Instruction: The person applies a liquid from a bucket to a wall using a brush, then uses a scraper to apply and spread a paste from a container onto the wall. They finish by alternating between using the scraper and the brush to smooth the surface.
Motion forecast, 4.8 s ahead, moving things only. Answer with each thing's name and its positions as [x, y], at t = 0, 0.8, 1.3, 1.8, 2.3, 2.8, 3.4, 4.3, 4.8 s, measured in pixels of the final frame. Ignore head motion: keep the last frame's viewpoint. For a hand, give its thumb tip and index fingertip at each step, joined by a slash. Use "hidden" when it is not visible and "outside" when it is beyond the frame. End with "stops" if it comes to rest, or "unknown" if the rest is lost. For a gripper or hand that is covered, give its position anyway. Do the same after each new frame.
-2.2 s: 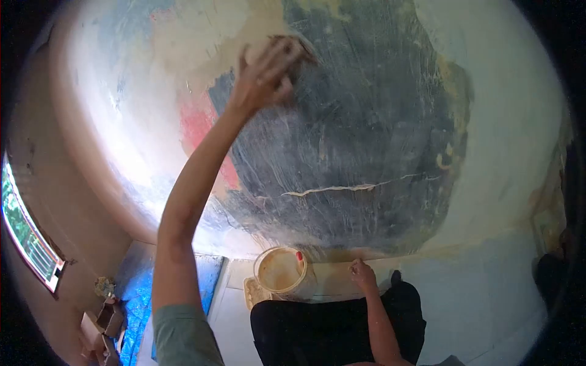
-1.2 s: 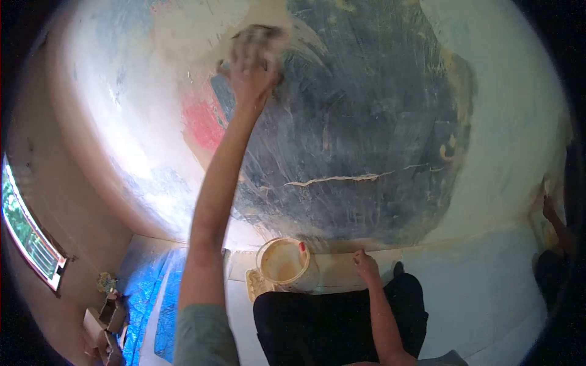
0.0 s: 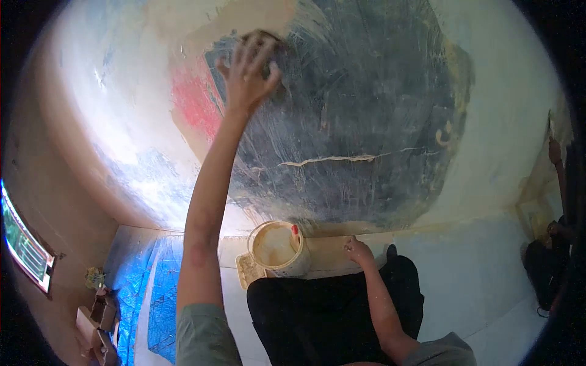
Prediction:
dark folded sandpaper: [262, 42] [241, 36] [252, 55] [251, 51] [193, 63] [239, 69] [174, 62] [255, 46] [236, 36]
left hand: [274, 66]/[271, 41] [270, 62]/[269, 38] [260, 83]/[265, 60] [258, 78]/[259, 52] [218, 74]/[200, 54] [239, 86]/[242, 61] [195, 60]/[176, 52] [253, 73]/[262, 49] [250, 51]/[239, 27]

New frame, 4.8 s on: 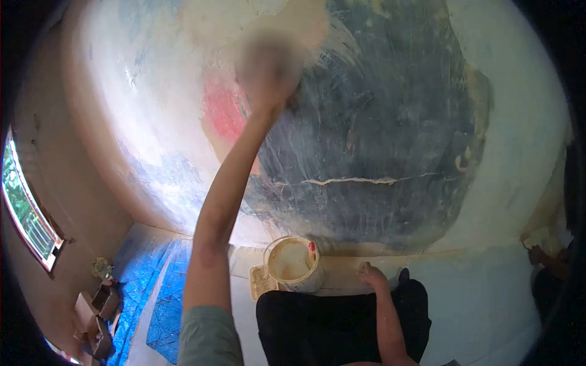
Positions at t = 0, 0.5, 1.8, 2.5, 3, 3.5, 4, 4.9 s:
dark folded sandpaper: [270, 53] [311, 56] [310, 18] [323, 3] [338, 26] [324, 15] [332, 8] [327, 14]
left hand: [283, 68]/[273, 44] [306, 83]/[320, 60] [315, 31]/[302, 9] [339, 27]/[334, 6] [354, 47]/[343, 20] [341, 36]/[329, 6] [340, 27]/outside [339, 30]/[328, 2]

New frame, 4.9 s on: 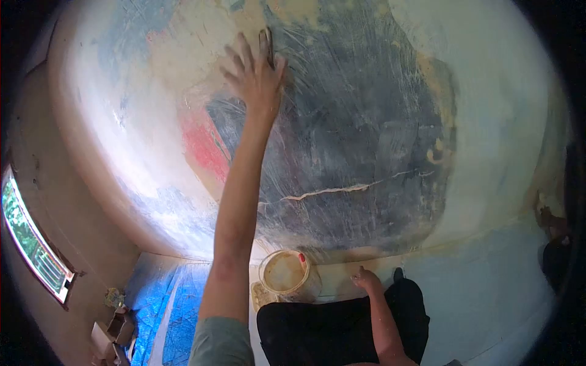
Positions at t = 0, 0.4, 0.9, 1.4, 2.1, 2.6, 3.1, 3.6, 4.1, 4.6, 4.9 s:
dark folded sandpaper: [268, 44] [266, 40] [247, 36] [238, 30] [289, 48] [259, 28] [257, 26] [270, 55] [280, 58] [250, 60] [263, 72]
left hand: [282, 55]/[266, 32] [270, 64]/[261, 38] [276, 52]/[256, 27] [267, 39]/[248, 16] [295, 77]/[302, 49] [286, 53]/[279, 26] [286, 57]/[285, 28] [284, 82]/[281, 54] [276, 90]/[289, 61] [262, 84]/[264, 57] [265, 101]/[274, 74]

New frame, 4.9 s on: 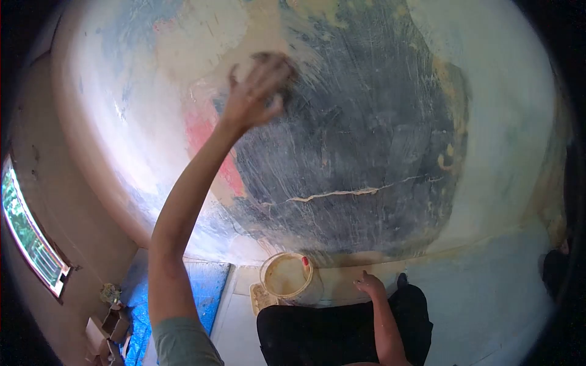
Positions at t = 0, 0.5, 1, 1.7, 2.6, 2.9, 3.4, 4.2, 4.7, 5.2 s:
dark folded sandpaper: [277, 66] [226, 87] [228, 108] [279, 135] [206, 123] [221, 113] [203, 102] [239, 78] [246, 57] [282, 32]
left hand: [277, 96]/[288, 68] [255, 113]/[252, 85] [271, 131]/[268, 106] [265, 147]/[277, 126] [235, 137]/[232, 116] [234, 130]/[225, 107] [230, 107]/[214, 92] [258, 103]/[256, 74] [279, 78]/[268, 52] [304, 58]/[305, 31]

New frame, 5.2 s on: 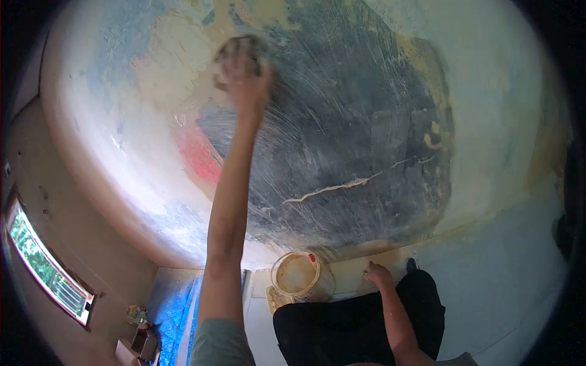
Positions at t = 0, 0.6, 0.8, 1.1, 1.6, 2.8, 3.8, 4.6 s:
dark folded sandpaper: [239, 49] [288, 74] [338, 199] [344, 260] hidden hidden hidden [359, 271]
wide paintbrush with red-tipped handle: [313, 264] [313, 264] [313, 264] [313, 264] [312, 268] [308, 274] [319, 267] [206, 115]
left hand: [266, 68]/[260, 43] [312, 95]/[312, 77] [349, 213]/[348, 202] [346, 266]/[343, 256] [354, 263]/[353, 256] [346, 263]/[342, 253] [357, 268]/[357, 263] [362, 275]/[360, 268]
right hand: [362, 274]/[371, 264] [365, 274]/[374, 263] [368, 275]/[375, 264] [368, 269]/[370, 262] [306, 263]/[305, 253] [311, 270]/[302, 267] [320, 275]/[322, 265] [235, 131]/[221, 109]

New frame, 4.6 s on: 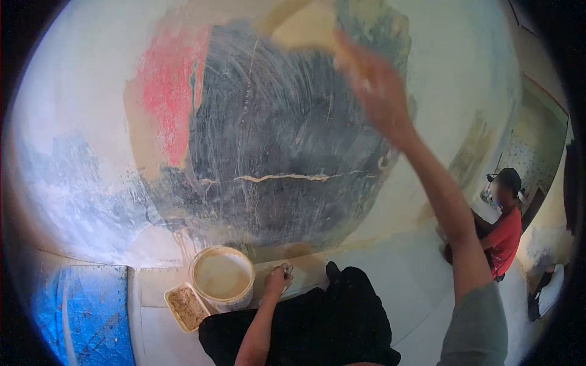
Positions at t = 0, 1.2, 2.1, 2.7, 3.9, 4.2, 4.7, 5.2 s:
wide paintbrush with red-tipped handle: [311, 27] hidden [297, 69] [233, 102] [321, 76] [337, 104] [349, 106] [359, 108]
right hand: [344, 68]/[340, 40] outside [326, 82]/[329, 70] [253, 134]/[252, 113] [343, 113]/[341, 99] [371, 127]/[371, 116] [384, 0]/outside [378, 141]/[378, 121]

